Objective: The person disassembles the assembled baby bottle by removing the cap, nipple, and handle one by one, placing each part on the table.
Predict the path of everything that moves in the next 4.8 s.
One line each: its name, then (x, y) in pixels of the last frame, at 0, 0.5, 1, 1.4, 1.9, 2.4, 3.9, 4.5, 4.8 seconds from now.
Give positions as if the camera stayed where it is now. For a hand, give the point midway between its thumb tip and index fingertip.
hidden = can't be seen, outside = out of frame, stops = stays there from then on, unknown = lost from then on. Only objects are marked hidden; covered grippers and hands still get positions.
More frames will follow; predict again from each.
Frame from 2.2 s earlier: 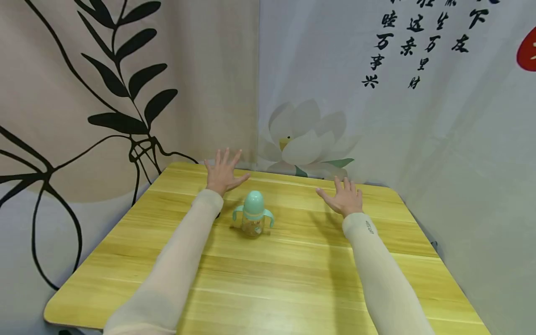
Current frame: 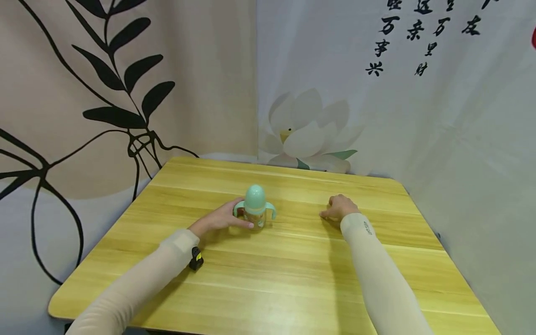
clear baby bottle body: (255, 218) (258, 205) (260, 187) (265, 183) (271, 184) (276, 181) (275, 188) stops
mint green dome cap: (255, 195) (262, 183) (283, 171) (290, 169) (296, 173) (302, 170) (329, 182) (328, 195) (330, 196)
mint green handle ring: (255, 209) (259, 196) (271, 178) (277, 177) (284, 178) (289, 177) (286, 180) stops
left hand: (249, 211) (250, 204) (258, 185) (265, 181) (271, 183) (275, 183) (269, 187) stops
right hand: (320, 210) (320, 210) (321, 210) (314, 174) (296, 168) (297, 166) (325, 177) (325, 193) (328, 194)

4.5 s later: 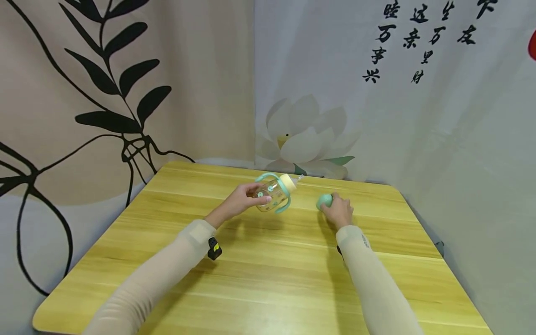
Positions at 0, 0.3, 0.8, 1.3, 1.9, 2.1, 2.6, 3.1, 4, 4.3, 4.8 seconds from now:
nipple with yellow collar and straw: (288, 182) (289, 181) (287, 171) (289, 184) (290, 185) (289, 186) (286, 184) (288, 183) (292, 189) (290, 188) (289, 179)
mint green handle ring: (281, 187) (282, 186) (281, 176) (281, 183) (282, 186) (282, 187) (281, 190) (283, 189) (284, 190) (283, 191) (282, 183)
right hand: (322, 199) (325, 200) (296, 170) (283, 180) (283, 182) (281, 183) (283, 188) (284, 183) (285, 187) (282, 187) (289, 174)

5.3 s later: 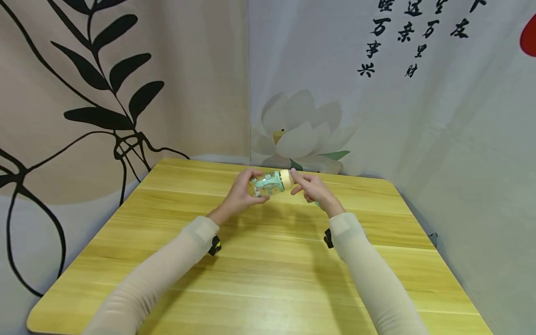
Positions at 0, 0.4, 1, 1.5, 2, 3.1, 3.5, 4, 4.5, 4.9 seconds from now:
clear baby bottle body: (265, 185) (264, 189) (263, 190) (262, 191) (263, 192) (268, 197) stops
nipple with yellow collar and straw: (286, 180) (286, 184) (283, 177) (283, 178) (286, 185) (289, 185) (290, 183) (306, 163) (313, 165) (305, 179)
right hand: (286, 176) (283, 185) (281, 182) (279, 179) (286, 177) (284, 186) (285, 184) (302, 164) (310, 167) (305, 184)

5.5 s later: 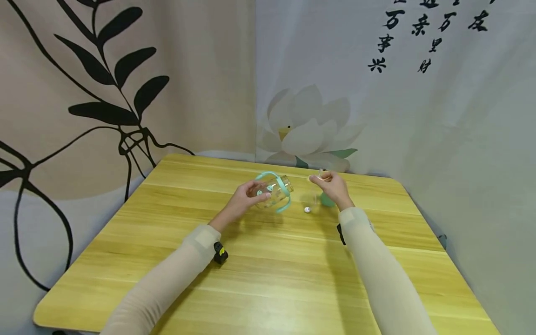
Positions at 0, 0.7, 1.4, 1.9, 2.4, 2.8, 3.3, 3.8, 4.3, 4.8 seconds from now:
clear baby bottle body: (273, 192) (268, 192) (268, 192) (268, 191) (268, 182) (272, 182) (270, 183) stops
mint green handle ring: (282, 184) (278, 184) (278, 184) (277, 181) (278, 173) (281, 173) (280, 173) (281, 171) stops
left hand: (264, 190) (261, 190) (260, 190) (260, 187) (260, 179) (264, 179) (261, 178) stops
right hand: (311, 179) (307, 187) (309, 185) (310, 178) (288, 180) (279, 191) (281, 191) (282, 188) stops

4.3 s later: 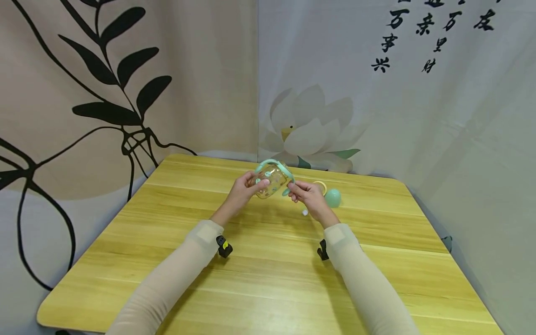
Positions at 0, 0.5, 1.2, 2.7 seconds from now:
clear baby bottle body: (271, 181) (270, 180) (265, 177) (261, 176)
mint green handle ring: (283, 169) (283, 167) (295, 168) (282, 188)
left hand: (262, 179) (262, 177) (254, 178) (250, 178)
right hand: (283, 185) (283, 184) (292, 184) (291, 198)

